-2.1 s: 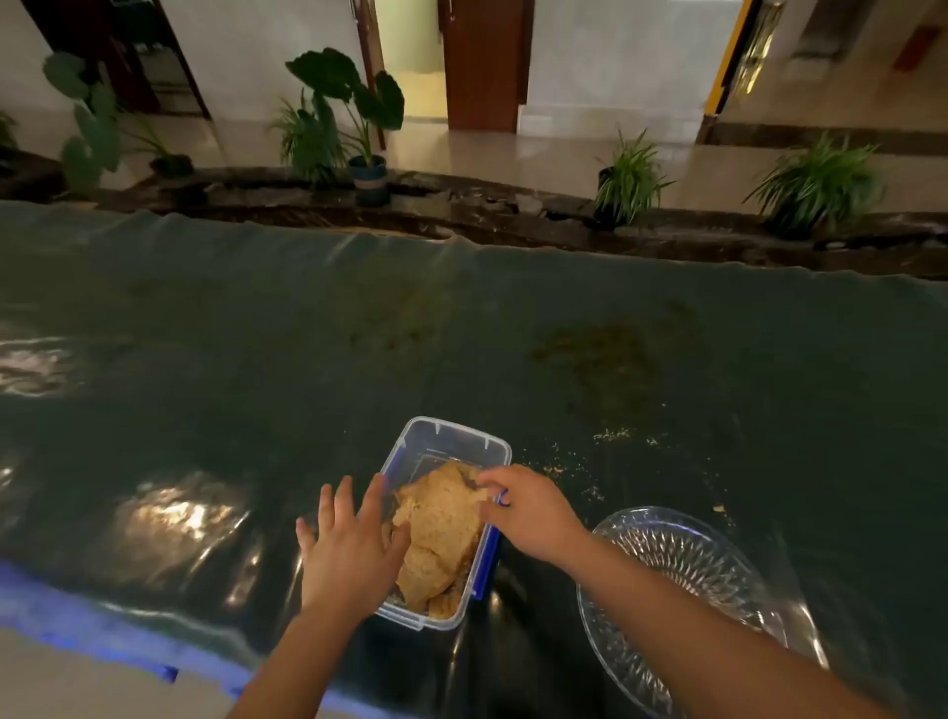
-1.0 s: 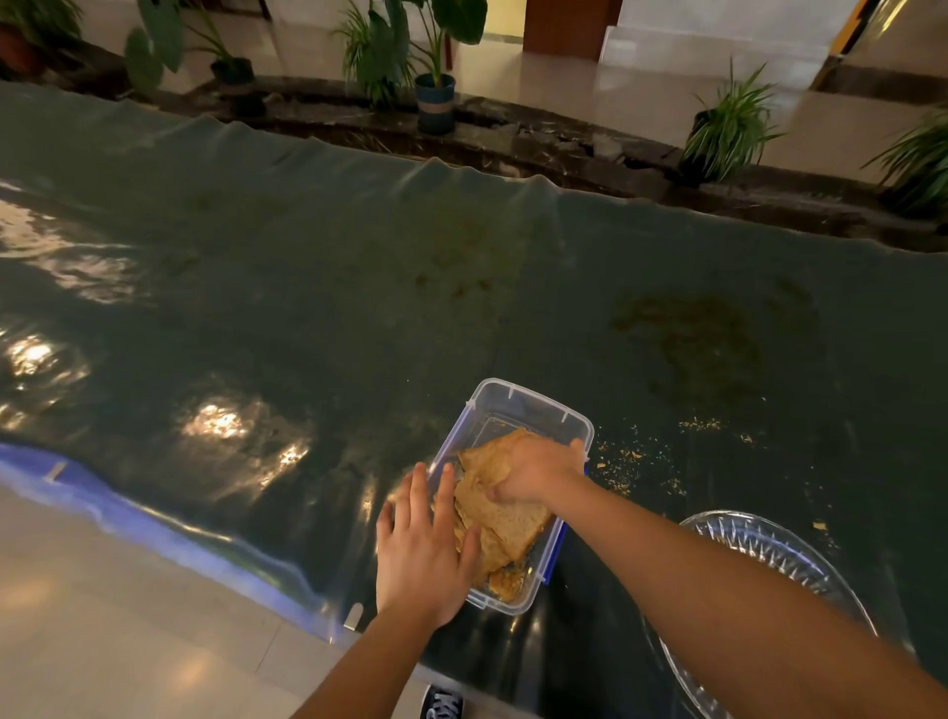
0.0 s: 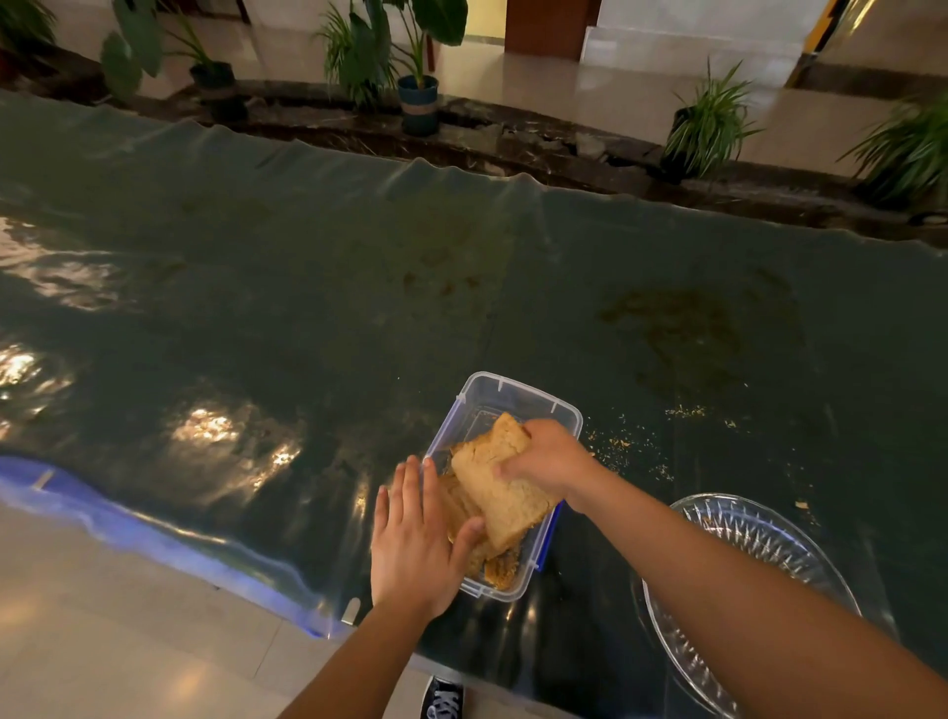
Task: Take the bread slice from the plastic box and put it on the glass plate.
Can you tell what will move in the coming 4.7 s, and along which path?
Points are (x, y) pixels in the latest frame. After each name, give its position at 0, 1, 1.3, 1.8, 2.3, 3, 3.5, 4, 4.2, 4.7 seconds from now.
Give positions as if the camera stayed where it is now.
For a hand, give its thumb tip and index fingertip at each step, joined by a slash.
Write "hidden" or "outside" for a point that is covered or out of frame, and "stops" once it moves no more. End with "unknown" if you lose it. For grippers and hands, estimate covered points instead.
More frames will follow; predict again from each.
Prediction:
bread slice with torn edge: (501, 480) (810, 493) (806, 544) (774, 598) (778, 605) (770, 573) stops
bread slice: hidden (760, 522) (750, 545) (731, 586) (723, 551) stops
square bread slice: hidden (499, 467) (499, 467) (499, 467) (499, 467) (486, 469) (483, 471) (467, 484) (466, 487) (492, 460)
square bread slice: hidden (494, 536) (494, 536) (494, 536) (494, 536) (494, 536) (494, 536) (494, 536) (495, 534) (510, 516)
right hand: (494, 470)/(503, 447) (810, 486)/(788, 464) (798, 530)/(786, 511) (769, 598)/(789, 577) (731, 551)/(747, 514) (501, 462)/(512, 437) (476, 466)/(489, 454) (470, 503)/(477, 469) (468, 508)/(474, 490) (488, 472)/(497, 452)

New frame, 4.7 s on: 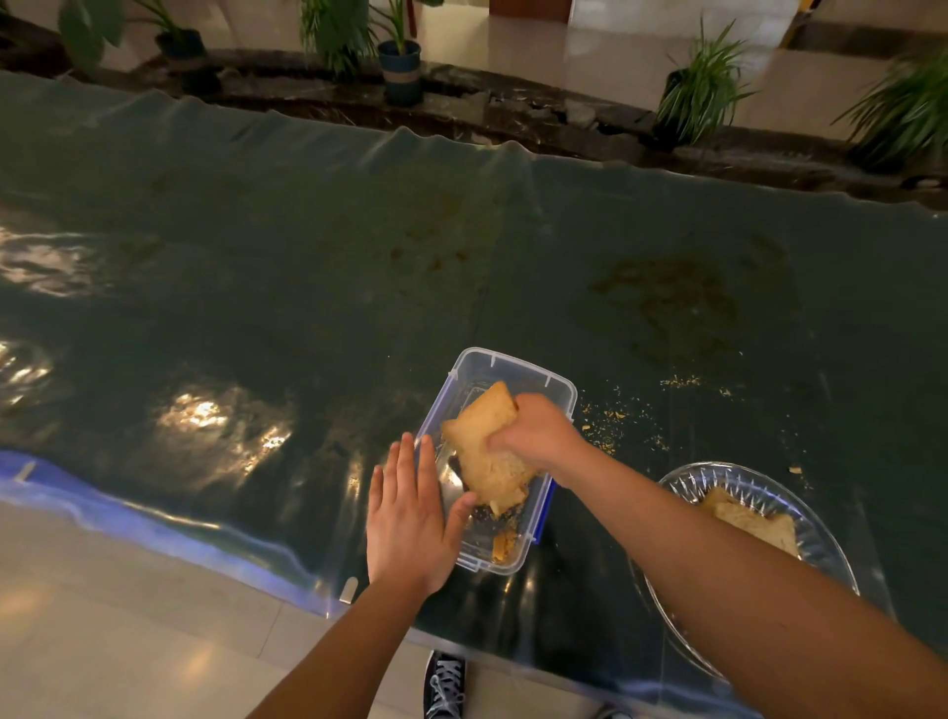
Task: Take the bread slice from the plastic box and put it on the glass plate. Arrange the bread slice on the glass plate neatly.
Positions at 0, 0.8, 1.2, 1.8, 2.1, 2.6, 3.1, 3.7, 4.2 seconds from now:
bread slice with torn edge: (760, 531) (760, 531) (760, 531) (768, 553) (752, 555) (725, 547) (737, 566) (726, 557) (725, 520)
bread slice: (715, 501) (715, 501) (739, 545) (769, 601) (764, 611) (752, 619) (779, 633) (800, 646) (812, 662)
square bread slice: (484, 436) (745, 458) (838, 546) (807, 561) (797, 564) (794, 575) (801, 574) (834, 584) (848, 612)
square bread slice: (504, 491) (685, 476) (776, 536) (781, 561) (774, 567) (757, 571) (779, 577) (802, 596) (814, 612)
left hand: (467, 489)/(421, 441) (601, 502)/(566, 441) (717, 553)/(725, 522) (725, 540)/(732, 551) (723, 548)/(731, 558) (717, 575)/(712, 539) (734, 602)/(711, 526) (724, 572)/(693, 522) (709, 528)/(682, 480)
right hand: (481, 448)/(489, 428) (742, 456)/(732, 426) (841, 545)/(829, 525) (800, 562)/(810, 540) (790, 565)/(806, 540) (789, 575)/(800, 549) (803, 578)/(795, 549) (836, 592)/(822, 564) (839, 609)/(857, 580)

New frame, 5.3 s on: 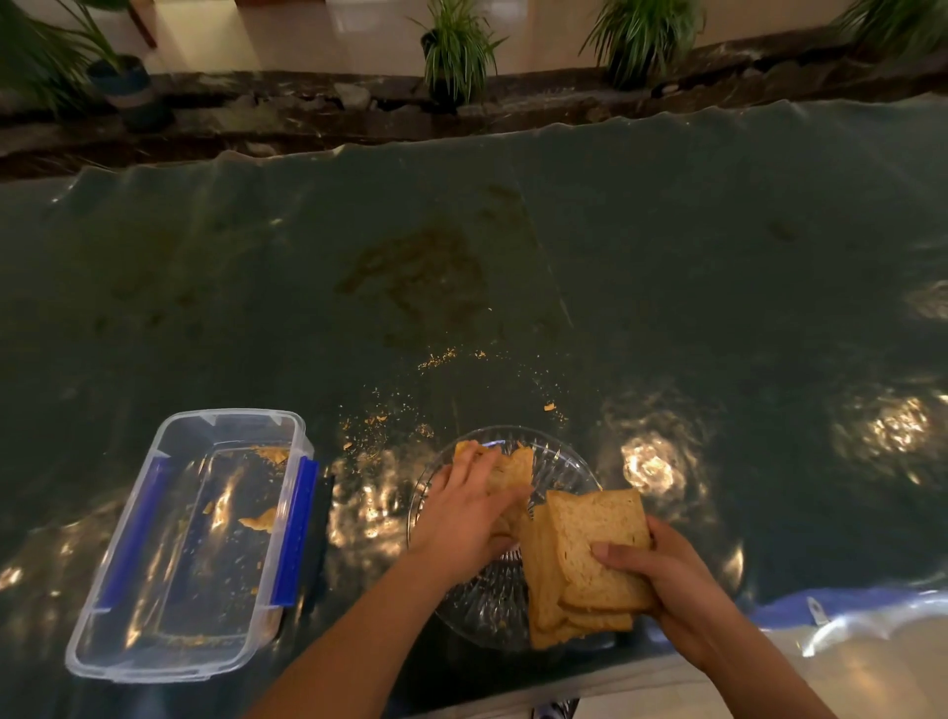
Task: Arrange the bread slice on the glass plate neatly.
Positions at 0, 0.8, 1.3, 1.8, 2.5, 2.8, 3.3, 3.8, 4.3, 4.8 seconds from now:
bread slice with torn edge: (501, 477) (493, 484) (485, 465) stops
bread slice: (551, 630) (534, 638) (472, 623) (463, 615) (458, 609) (464, 608) (476, 615) (470, 632) (505, 610) (505, 610)
square bread slice: (600, 550) (590, 545) (543, 551) (539, 558) (538, 561) (539, 555) (548, 542) (540, 546) (540, 548) (526, 543)
square bread slice: (548, 574) (534, 568) (492, 570) (488, 575) (486, 576) (488, 572) (497, 563) (492, 568) (490, 571) (475, 566)
left hand: (517, 539)/(528, 478) (479, 530)/(482, 487) (460, 550)/(464, 531) (456, 552)/(451, 527) (466, 553)/(461, 529) (470, 538)/(459, 513) (462, 545)/(467, 510) (467, 557)/(475, 516) (474, 556)/(474, 513) (462, 529)/(481, 527)
right hand: (595, 559)/(599, 518) (580, 556)/(585, 513) (530, 556)/(547, 515) (532, 556)/(549, 522) (538, 553)/(552, 525) (542, 546)/(555, 518) (549, 534)/(559, 511) (543, 535)/(555, 514) (544, 537)/(556, 513) (534, 540)/(526, 507)

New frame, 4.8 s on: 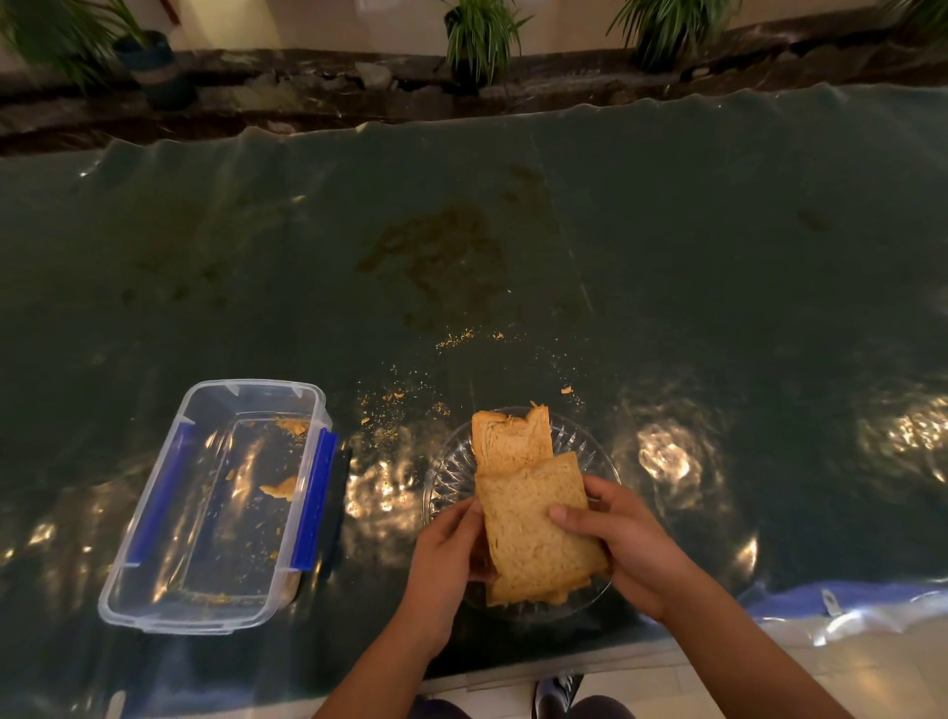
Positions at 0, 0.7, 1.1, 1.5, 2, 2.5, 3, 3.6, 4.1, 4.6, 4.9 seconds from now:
square bread slice: (541, 520) (566, 492) (563, 475) (565, 482) (562, 479) (562, 480) (565, 482) (562, 483) (552, 490) (551, 491) (556, 497)
square bread slice: (489, 541) (481, 522) (482, 526) (482, 522) (481, 519) (482, 499) stops
left hand: (477, 505)/(496, 504) (469, 518)/(470, 497) (467, 527)/(464, 501) (474, 526)/(455, 482) (466, 520)/(454, 488) (465, 500)/(450, 466) (465, 508)/(454, 472) (460, 508)/(440, 467) (492, 547)/(473, 480) (493, 545)/(474, 479) (496, 537)/(464, 472)
right hand: (550, 518)/(542, 486) (575, 484)/(577, 465) (579, 461)/(590, 429) (588, 482)/(607, 445) (572, 510)/(566, 490) (574, 503)/(563, 484) (579, 500)/(594, 467) (580, 529)/(589, 475) (557, 545)/(532, 441) (537, 534)/(535, 438) (517, 480)/(532, 416)

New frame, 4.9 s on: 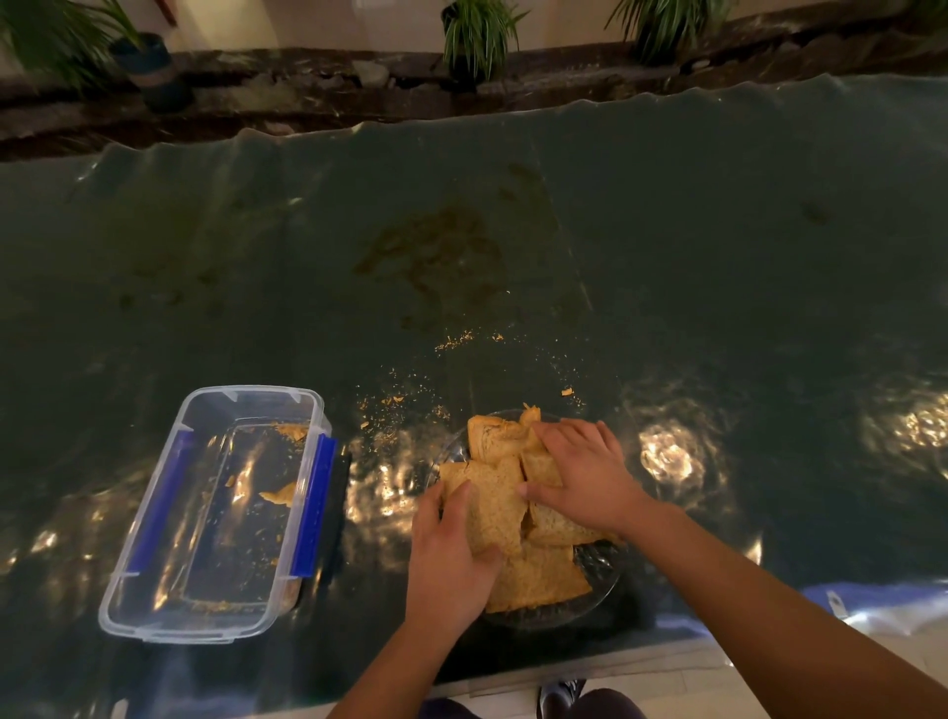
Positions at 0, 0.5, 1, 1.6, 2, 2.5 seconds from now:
left hand: (497, 542)/(464, 476) (485, 544)/(458, 484) (474, 553)/(453, 493) (472, 552)/(454, 496) (462, 550)/(438, 497) (466, 543)/(442, 493)
right hand: (517, 484)/(532, 419) (555, 473)/(566, 424) (586, 531)/(594, 484) (592, 528)/(597, 485) (604, 527)/(609, 488) (601, 529)/(608, 491)

